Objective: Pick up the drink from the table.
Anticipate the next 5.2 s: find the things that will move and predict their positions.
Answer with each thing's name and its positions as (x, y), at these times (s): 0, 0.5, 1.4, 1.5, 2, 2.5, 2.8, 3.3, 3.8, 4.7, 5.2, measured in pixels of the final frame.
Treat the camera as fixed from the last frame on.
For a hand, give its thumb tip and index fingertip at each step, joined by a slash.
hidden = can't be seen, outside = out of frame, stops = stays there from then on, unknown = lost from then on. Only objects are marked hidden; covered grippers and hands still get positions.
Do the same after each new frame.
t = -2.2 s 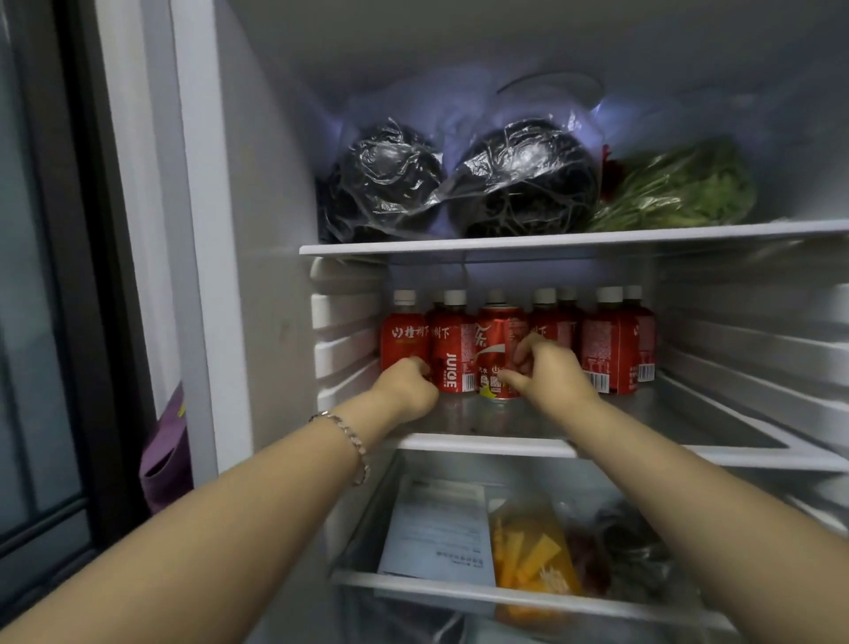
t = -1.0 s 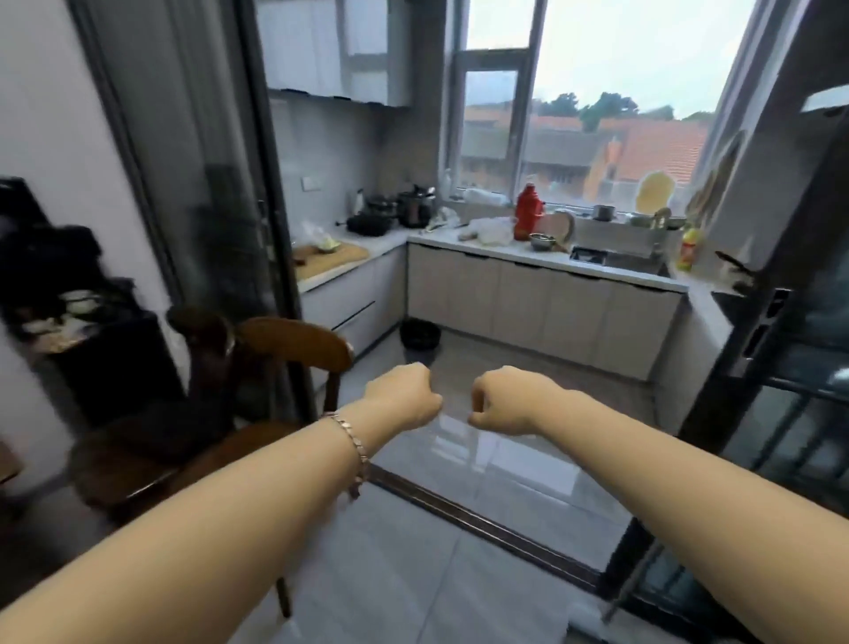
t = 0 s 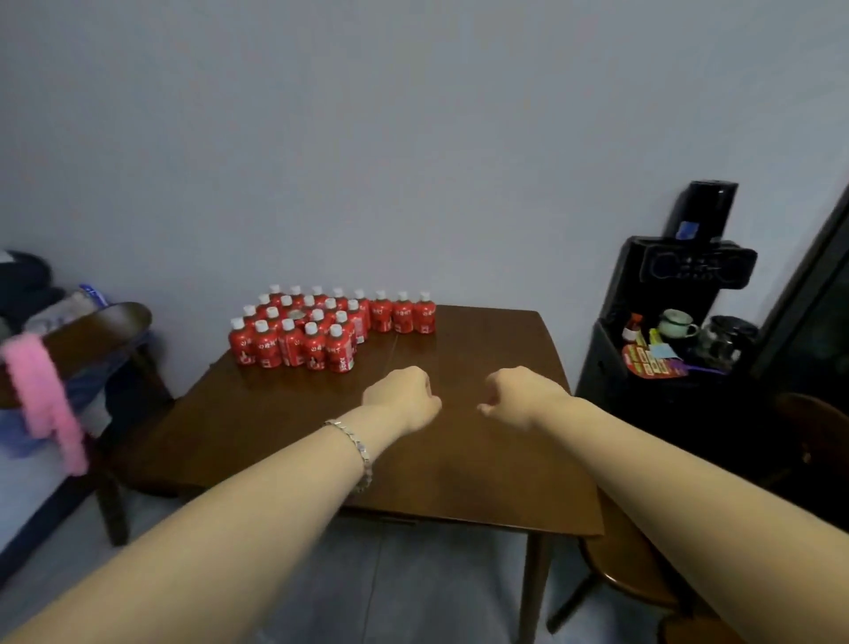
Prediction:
bunch of three red juice bottles: (403, 315) (403, 315) (401, 307) (400, 308) (399, 335) (402, 341) (403, 326) (409, 329) (408, 336) (436, 285) (610, 483)
left hand: (436, 392)/(432, 400) (384, 315)/(385, 316) (396, 317)/(392, 302) (397, 320)/(392, 305) (393, 358)/(405, 331) (394, 368)/(382, 324) (403, 334)/(389, 316) (405, 317)/(406, 324) (400, 316)/(401, 344) (411, 259)/(446, 281) (549, 406)/(661, 455)
right hand: (473, 403)/(483, 398) (412, 329)/(419, 327) (399, 322)/(410, 305) (398, 324)/(410, 307) (400, 363)/(399, 328) (403, 369)/(421, 333) (401, 336)/(416, 333) (412, 335)/(416, 341) (412, 334)/(415, 340) (439, 286)/(460, 290) (603, 479)/(660, 497)

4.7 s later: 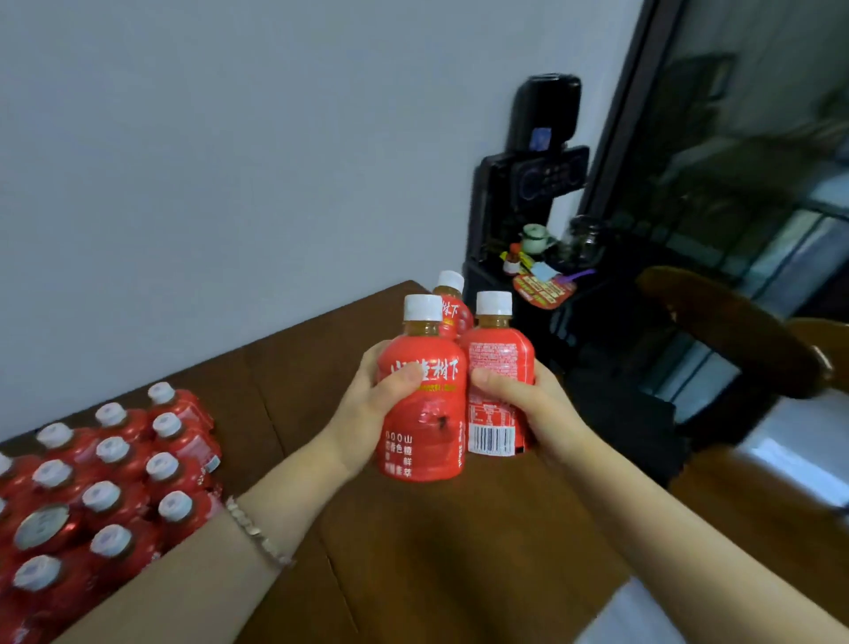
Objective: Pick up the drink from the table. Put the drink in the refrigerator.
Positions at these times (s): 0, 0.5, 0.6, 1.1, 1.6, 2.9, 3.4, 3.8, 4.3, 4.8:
bunch of three red juice bottles: (455, 385) outside hidden hidden hidden hidden hidden hidden hidden hidden
right hand: (466, 386)/(466, 356) outside unknown

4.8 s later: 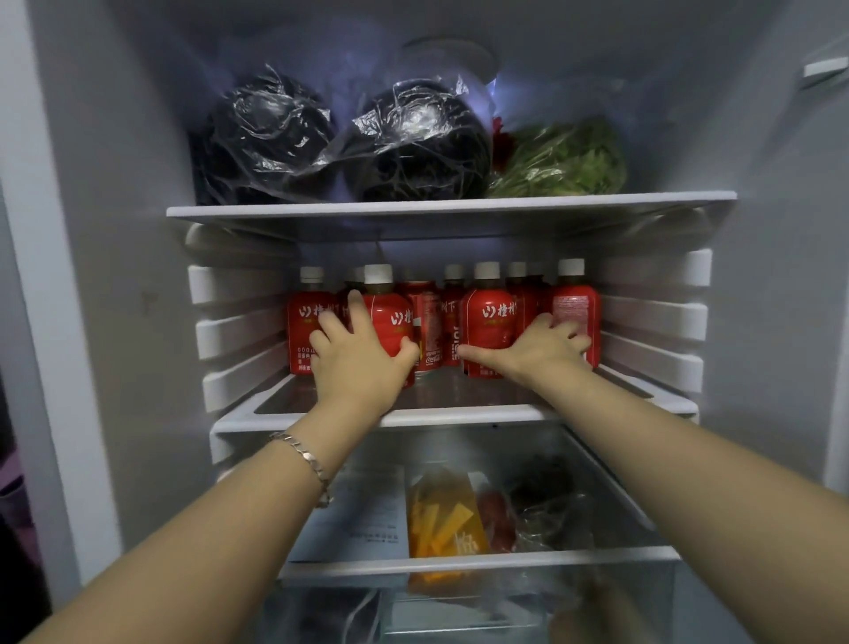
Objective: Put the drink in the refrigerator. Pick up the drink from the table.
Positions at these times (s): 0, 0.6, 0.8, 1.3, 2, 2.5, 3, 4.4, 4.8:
bunch of three red juice bottles: (480, 327) (496, 336) stops
left hand: (406, 334)/(349, 286) (381, 363)/(333, 316) (289, 433)/(284, 437) unknown
right hand: (459, 348)/(545, 316) (463, 360)/(479, 352) (382, 418)/(396, 419) unknown

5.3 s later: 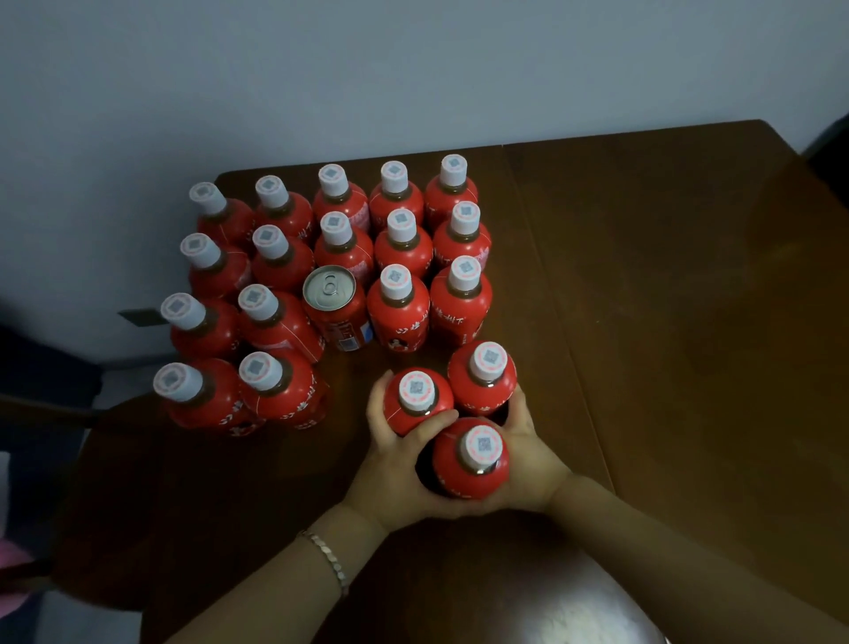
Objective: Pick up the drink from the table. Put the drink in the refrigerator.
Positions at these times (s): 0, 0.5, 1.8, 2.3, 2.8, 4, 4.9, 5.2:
bunch of three red juice bottles: (459, 416) (445, 402) hidden hidden hidden hidden hidden hidden
left hand: (480, 510)/(461, 410) (460, 483)/(448, 390) unknown
right hand: (449, 510)/(460, 387) (433, 487)/(441, 386) unknown

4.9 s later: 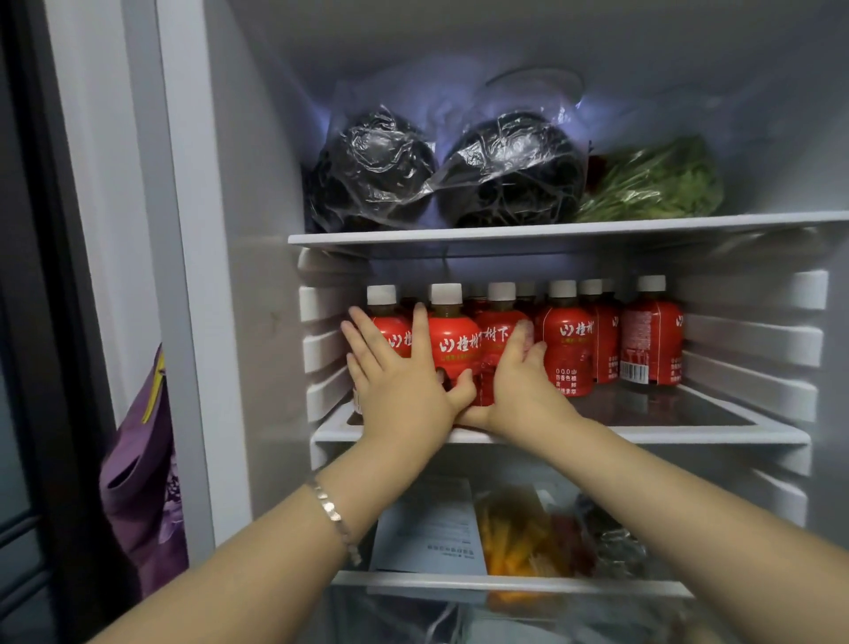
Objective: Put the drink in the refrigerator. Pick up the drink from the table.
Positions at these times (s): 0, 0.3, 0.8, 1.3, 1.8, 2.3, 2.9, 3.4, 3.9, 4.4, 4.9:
bunch of three red juice bottles: (447, 352) (437, 348) (484, 409) stops
left hand: (465, 365)/(412, 296) (452, 362)/(403, 303) (334, 538)/(324, 574) unknown
right hand: (439, 407)/(522, 312) (438, 408)/(513, 313) (383, 536)/(402, 542) unknown

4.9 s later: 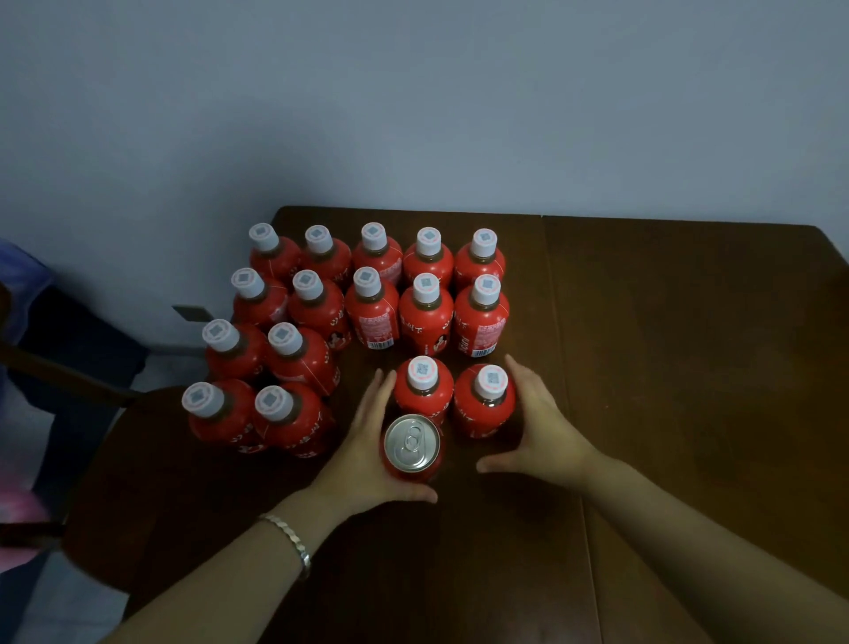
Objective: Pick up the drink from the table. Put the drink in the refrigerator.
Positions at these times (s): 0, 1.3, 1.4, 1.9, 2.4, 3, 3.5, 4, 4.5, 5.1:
bunch of one red can and two red juice bottles: (442, 413) (594, 410) (727, 453) hidden hidden hidden hidden hidden hidden hidden
left hand: (439, 506)/(396, 369) (582, 493)/(616, 304) (710, 569)/(787, 330) unknown
right hand: (476, 468)/(500, 354) (618, 502)/(626, 355) (755, 579)/(785, 389) unknown

